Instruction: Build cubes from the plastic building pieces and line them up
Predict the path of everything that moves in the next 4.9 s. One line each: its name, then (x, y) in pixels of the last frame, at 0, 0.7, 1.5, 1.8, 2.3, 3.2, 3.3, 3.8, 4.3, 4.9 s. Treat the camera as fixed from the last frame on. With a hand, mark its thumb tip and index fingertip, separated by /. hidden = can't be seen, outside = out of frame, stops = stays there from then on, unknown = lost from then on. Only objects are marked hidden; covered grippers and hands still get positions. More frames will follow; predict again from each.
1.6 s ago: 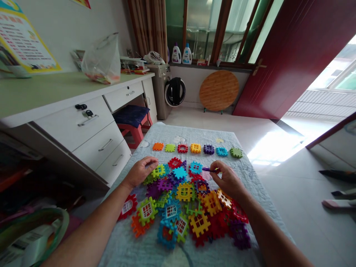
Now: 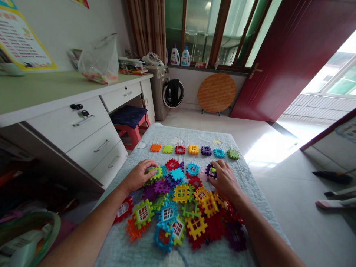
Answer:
dark purple frame piece: (211, 171) (211, 168) (210, 168) (208, 169) (210, 173) (206, 175) (206, 175) (209, 161) (206, 149) (206, 149)
right hand: (211, 176)/(209, 165) (211, 173)/(210, 164) (211, 172)/(210, 166) (212, 172)/(208, 170) (210, 171)/(207, 170) (204, 180)/(206, 173) (203, 179)/(206, 174) (208, 167)/(206, 156) (207, 153)/(204, 145) (207, 157)/(205, 143)

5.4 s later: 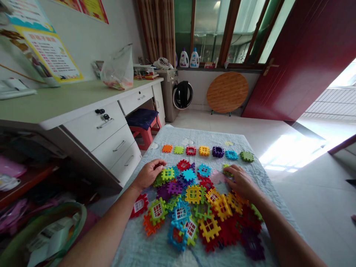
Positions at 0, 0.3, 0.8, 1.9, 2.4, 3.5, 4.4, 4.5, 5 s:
lime green lattice piece: (167, 174) (168, 174) (166, 167) (162, 165) (162, 165) (162, 165) hidden hidden hidden
lime green piece with white window: (157, 211) (157, 211) (157, 211) (157, 211) (157, 209) (162, 162) (178, 148) stops
left hand: (164, 166)/(167, 165) (165, 180)/(167, 167) (164, 174)/(166, 161) (163, 169)/(163, 166) (161, 223)/(164, 199) (160, 171)/(169, 157) (174, 154)/(180, 145) (176, 153)/(182, 145) (177, 154)/(183, 146)

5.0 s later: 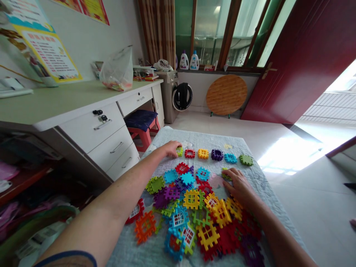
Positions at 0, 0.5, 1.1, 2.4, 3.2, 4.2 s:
left hand: (176, 157)/(181, 149) (176, 157)/(182, 146) (158, 191)/(162, 176) (164, 169)/(165, 163) (158, 174)/(158, 170) (154, 189)/(159, 177)
right hand: (224, 180)/(221, 174) (224, 180)/(221, 174) (224, 180)/(221, 174) (236, 175)/(233, 170) (229, 179)/(228, 170) (228, 178)/(227, 170)

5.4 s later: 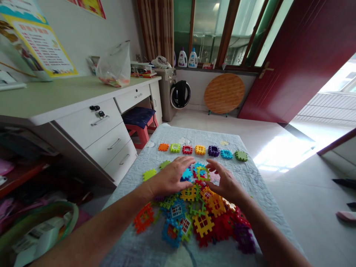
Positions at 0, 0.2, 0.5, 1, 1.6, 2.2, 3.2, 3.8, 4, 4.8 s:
lime green open frame piece: (203, 174) (200, 177) (181, 163) (151, 174) (151, 174) (177, 144) (175, 147) stops
lime green solid piece: (150, 175) (150, 175) (150, 175) (150, 175) (152, 176) (177, 146) hidden hidden hidden hidden
purple toothed piece: hidden hidden hidden (170, 187) (170, 187) (170, 187) (170, 187) (172, 182) (173, 181) (170, 186)
left hand: (192, 184)/(198, 163) (205, 188)/(208, 173) (181, 172)/(187, 157) (152, 183)/(154, 170) (152, 181)/(150, 174) (176, 151)/(177, 143) (172, 155)/(176, 138) (178, 187)/(177, 173) (181, 188)/(178, 177) (175, 170)/(180, 175)
right hand: (208, 180)/(207, 161) (204, 185)/(203, 162) (215, 174)/(214, 161) (225, 170)/(223, 166) (225, 171)/(222, 167) stops

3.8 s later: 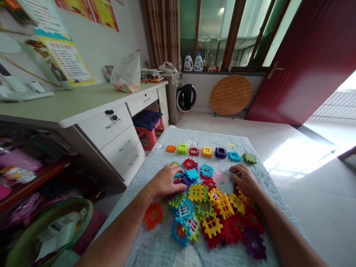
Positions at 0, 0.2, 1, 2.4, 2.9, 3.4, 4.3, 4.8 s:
purple toothed piece: (179, 182) (180, 181) (178, 185) (165, 170) stops
left hand: (186, 186)/(184, 173) (188, 188)/(185, 177) (183, 169)/(187, 175) (167, 175)/(169, 169) (163, 197)/(169, 193) (166, 173)/(169, 174) (160, 196)/(167, 182) (159, 194)/(163, 181)

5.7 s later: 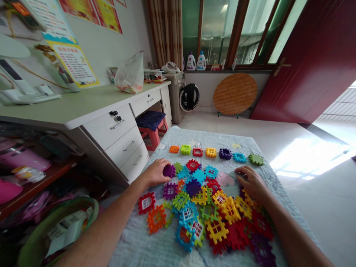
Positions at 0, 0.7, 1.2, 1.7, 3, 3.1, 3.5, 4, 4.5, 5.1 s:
purple toothed piece: (169, 171) (164, 147) (165, 147) (164, 147) (164, 147) (164, 147) (164, 147) hidden hidden hidden
purple toothed piece: (169, 172) (164, 149) (165, 148) (164, 149) (164, 149) (164, 149) (164, 149) hidden hidden hidden
left hand: (170, 180)/(172, 168) (160, 154)/(166, 146) (160, 152)/(166, 147) (162, 145)/(165, 135) (168, 167)/(171, 165) (168, 167)/(171, 165) (168, 168)/(171, 165) (168, 155)/(175, 147) (174, 153)/(178, 149) (170, 146)/(174, 137)

